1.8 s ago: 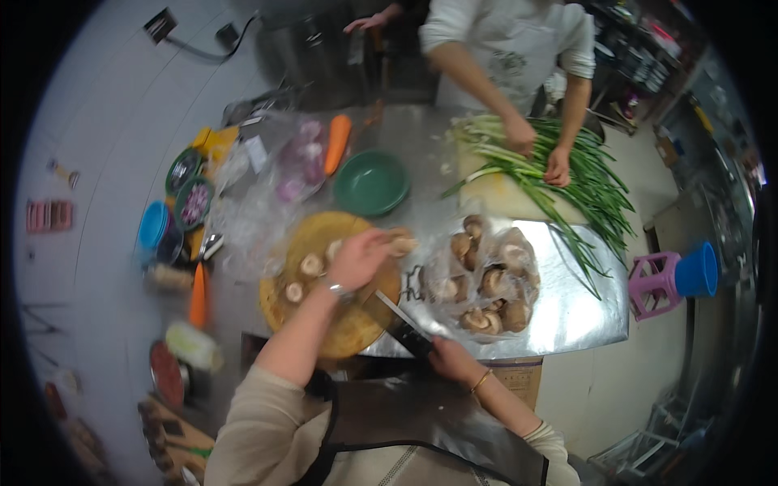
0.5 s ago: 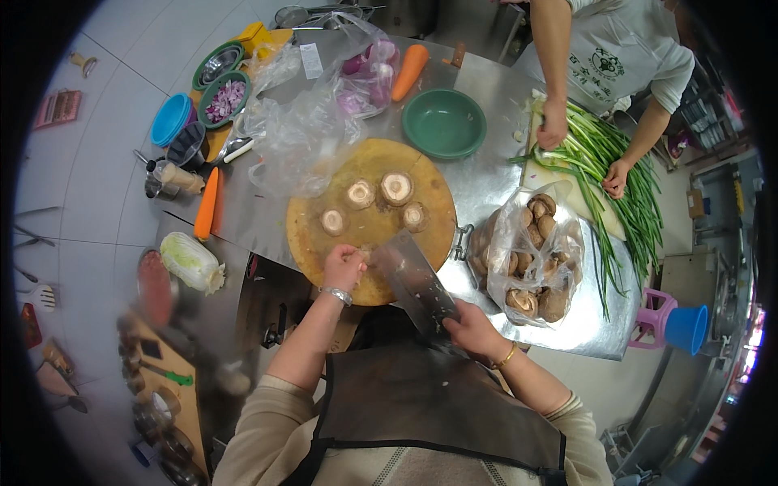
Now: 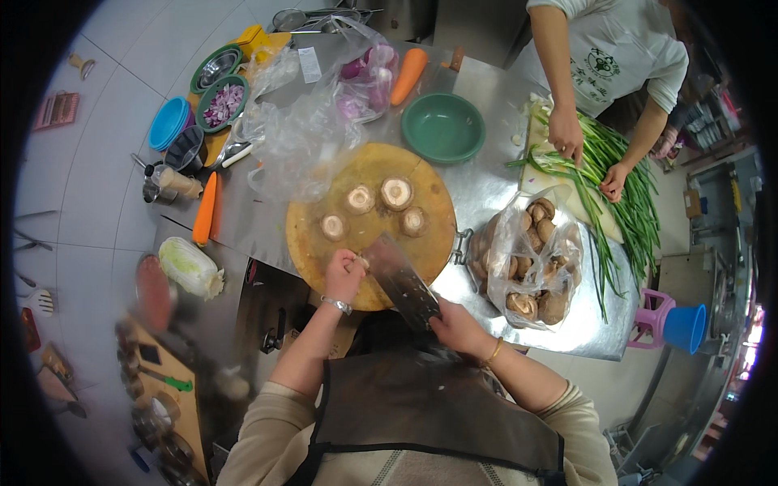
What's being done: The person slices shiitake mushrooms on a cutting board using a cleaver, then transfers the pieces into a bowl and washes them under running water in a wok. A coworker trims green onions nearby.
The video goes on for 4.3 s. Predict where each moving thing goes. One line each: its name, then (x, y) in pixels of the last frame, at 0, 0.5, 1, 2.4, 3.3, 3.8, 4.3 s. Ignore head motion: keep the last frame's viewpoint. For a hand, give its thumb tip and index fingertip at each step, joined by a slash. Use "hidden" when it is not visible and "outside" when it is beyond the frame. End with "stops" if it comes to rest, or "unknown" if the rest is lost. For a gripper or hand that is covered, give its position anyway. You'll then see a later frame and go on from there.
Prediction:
steel cleaver: (402, 282) (405, 271) (461, 291) (450, 294) (440, 292) (412, 279) (427, 286)
small shiitake mushroom: (368, 259) hidden hidden hidden (375, 228) stops
dark-rimmed shiitake mushroom: hidden hidden hidden (499, 215) (385, 270) (380, 263) (372, 167)
left hand: (359, 261)/(356, 259) (370, 263)/(372, 258) (392, 193)/(389, 191) (504, 226)/(516, 199) (383, 275)/(376, 269) (374, 272)/(368, 266) (349, 261)/(351, 258)
right hand: (428, 318)/(432, 311) (433, 309)/(434, 302) (481, 333)/(487, 330) (469, 324)/(469, 316) (469, 336)/(464, 325) (444, 323)/(443, 318) (455, 326)/(452, 314)

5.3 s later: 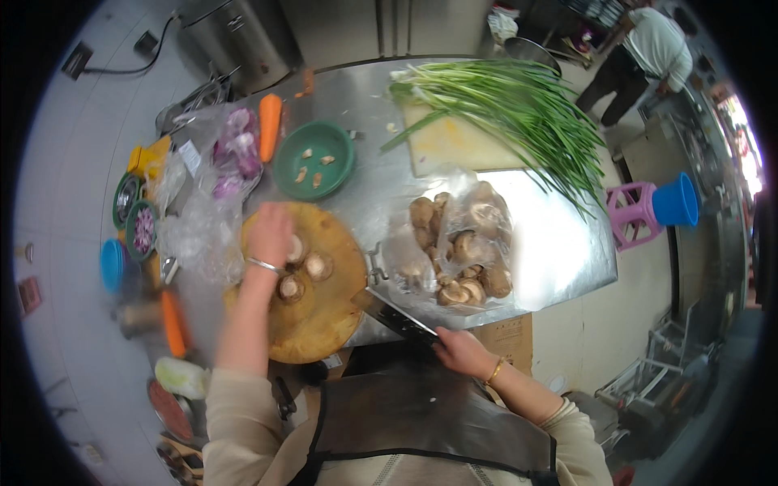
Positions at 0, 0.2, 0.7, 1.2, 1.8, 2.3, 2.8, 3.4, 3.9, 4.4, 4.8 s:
steel cleaver: (396, 317) (387, 317) (385, 314) (371, 314) (355, 328) (347, 330) (388, 306) (376, 318) (386, 316) (380, 313) (372, 313)
shiitake mushroom: hidden hidden (385, 229) (312, 317) (312, 322) (307, 313) (318, 315) (275, 270) stops
shiitake mushroom: hidden hidden hidden hidden hidden hidden hidden hidden hidden (320, 279) (307, 321)
left hand: (289, 213)/(287, 208) (418, 224)/(423, 220) (384, 254)/(373, 207) (316, 336)/(300, 314) (321, 331)/(312, 329) (310, 332)/(304, 327) (316, 316)/(306, 322) (372, 226)/(362, 228) (427, 231)/(435, 215) (335, 298)/(314, 288) (316, 329)/(302, 325)
right hand: (436, 348)/(440, 341) (429, 343)/(429, 336) (428, 339)/(428, 332) (416, 344)/(412, 332) (395, 353)/(392, 346) (390, 350)/(389, 341) (426, 337)/(424, 329) (419, 344)/(420, 336) (413, 341)/(409, 334) (423, 339)/(423, 330) (415, 345)/(412, 334)

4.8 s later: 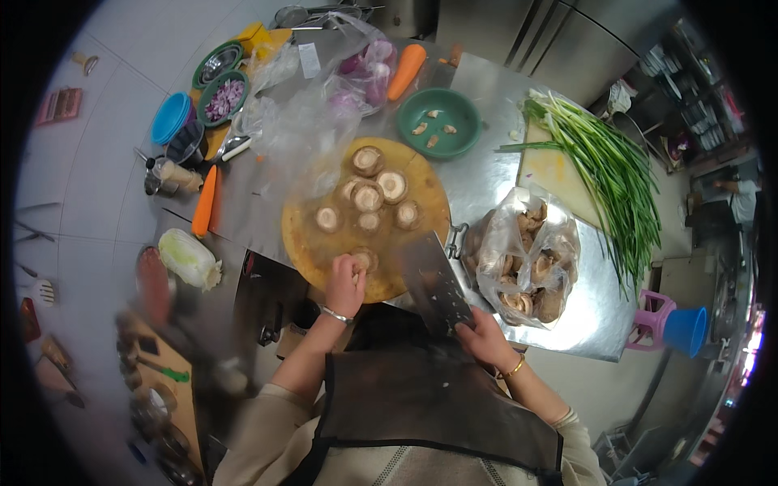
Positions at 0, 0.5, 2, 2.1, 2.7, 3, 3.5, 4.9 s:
steel cleaver: (433, 282) (401, 278) (436, 287) (436, 290) (436, 304) (420, 264) (440, 283) (410, 270)
shiitake mushroom: (362, 261) (360, 258) (346, 239) stops
left hand: (366, 273)/(356, 262) (359, 269)/(352, 261) (424, 228)/(423, 215) (456, 226)/(458, 214) (535, 267)/(531, 253) (544, 277)/(537, 268) (376, 248)/(372, 247) (371, 256)/(366, 254)
right hand: (458, 329)/(457, 318) (430, 316)/(432, 311) (457, 327)/(461, 318) (456, 326)/(461, 318) (448, 321)/(446, 311) (451, 321)/(451, 311) (463, 327)/(466, 317) (435, 309)/(440, 304)

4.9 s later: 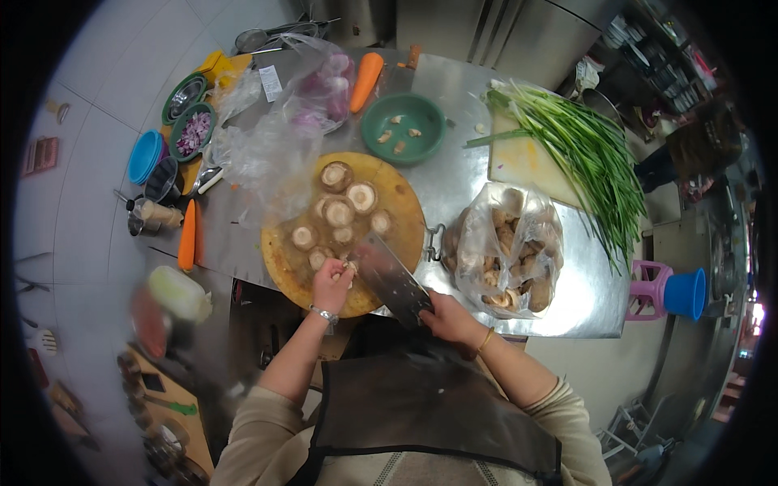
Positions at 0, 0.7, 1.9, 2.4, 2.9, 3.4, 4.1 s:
steel cleaver: (391, 278) (385, 282) (440, 306) (448, 311) (422, 288) (351, 294) (333, 277)
left hand: (352, 269)/(347, 268) (357, 277)/(354, 271) (541, 235)/(530, 223) (532, 237)/(525, 229) (311, 267)/(311, 266) (300, 282)/(297, 282) (309, 283)/(303, 280)
right hand: (421, 314)/(426, 307) (417, 317)/(422, 310) (453, 326)/(453, 322) (457, 326)/(461, 322) (454, 327)/(460, 321) (392, 325)/(396, 315) (368, 306)/(370, 298)

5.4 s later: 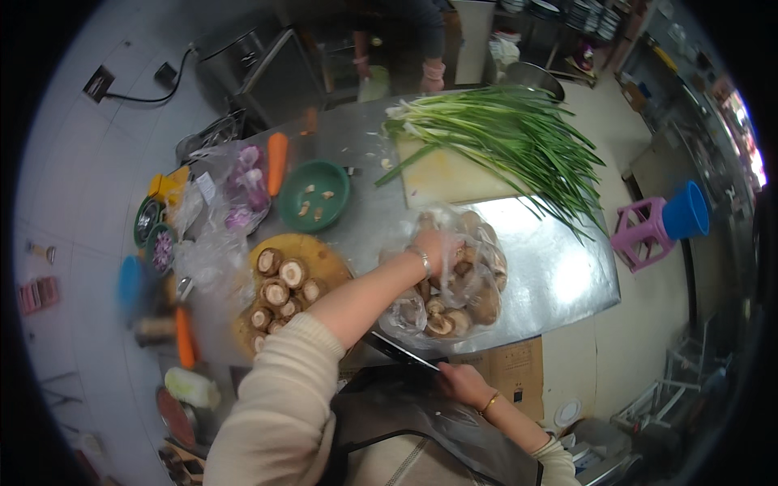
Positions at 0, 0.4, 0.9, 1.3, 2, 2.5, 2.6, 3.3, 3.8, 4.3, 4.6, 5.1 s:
steel cleaver: (399, 350) (397, 341) (379, 334) (370, 337) (366, 328) (398, 329) (398, 327) (398, 345) (403, 343) (395, 334) (385, 336) (355, 337)
shiitake mushroom: hidden (305, 272) (326, 323) (325, 323) (310, 294) stops
left hand: (452, 259)/(455, 252) (327, 275)/(324, 274) (335, 316)/(327, 317) (332, 321)/(323, 321) (304, 205)/(301, 206) (336, 308)/(338, 286) (334, 321)/(340, 300) (431, 270)/(442, 264) (437, 268)/(443, 252) (334, 326)/(327, 314) (333, 330)/(328, 326) (328, 335)/(322, 332)
right hand: (438, 379)/(443, 375) (434, 371)/(439, 366) (412, 369)/(417, 362) (404, 367)/(409, 359) (400, 362)/(403, 353) (426, 364)/(431, 356) (428, 363)/(432, 355) (427, 373)/(433, 368) (434, 367)/(440, 364) (425, 366)/(426, 358) (415, 369)/(413, 357) (388, 368)/(393, 358)

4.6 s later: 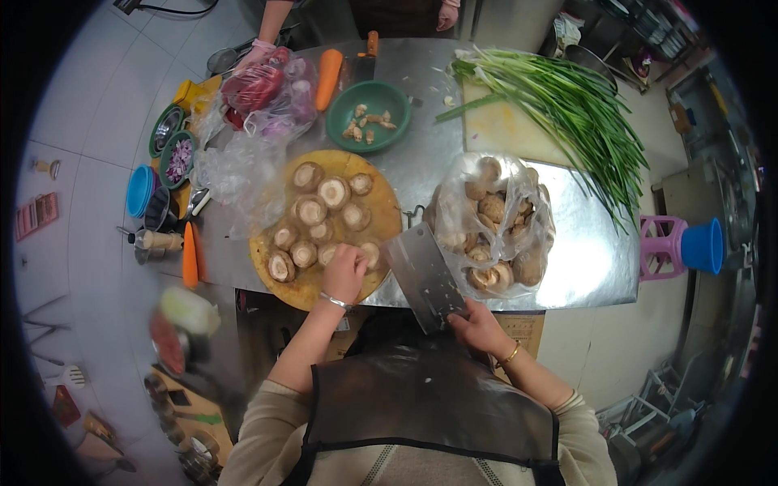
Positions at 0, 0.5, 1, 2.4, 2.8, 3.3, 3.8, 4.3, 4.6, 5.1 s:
steel cleaver: (423, 277) (392, 272) (408, 274) (419, 289) (426, 281) (426, 272) (417, 280) (407, 278) (413, 283) (430, 276)
shiitake mushroom: (370, 255) (361, 254) (359, 224) stops
shiitake mushroom: hidden hidden hidden hidden (363, 243) (375, 251) (374, 258) (375, 257) (375, 258) (371, 247)
left hand: (366, 262)/(362, 256) (358, 267)/(352, 262) (333, 245)/(337, 246) (472, 236)/(476, 222) (378, 257)/(361, 251) (375, 250)/(364, 241) (371, 251)/(360, 253) (373, 263)/(364, 257) (331, 244)/(335, 248) (364, 250)/(353, 247)
right hand: (449, 317)/(447, 305) (422, 312)/(427, 302) (436, 315)/(441, 307) (442, 317)/(445, 312) (452, 320)/(456, 313) (452, 316)/(454, 305) (444, 320)/(447, 312) (432, 317)/(435, 308) (440, 318)/(440, 308) (455, 320)/(457, 311)

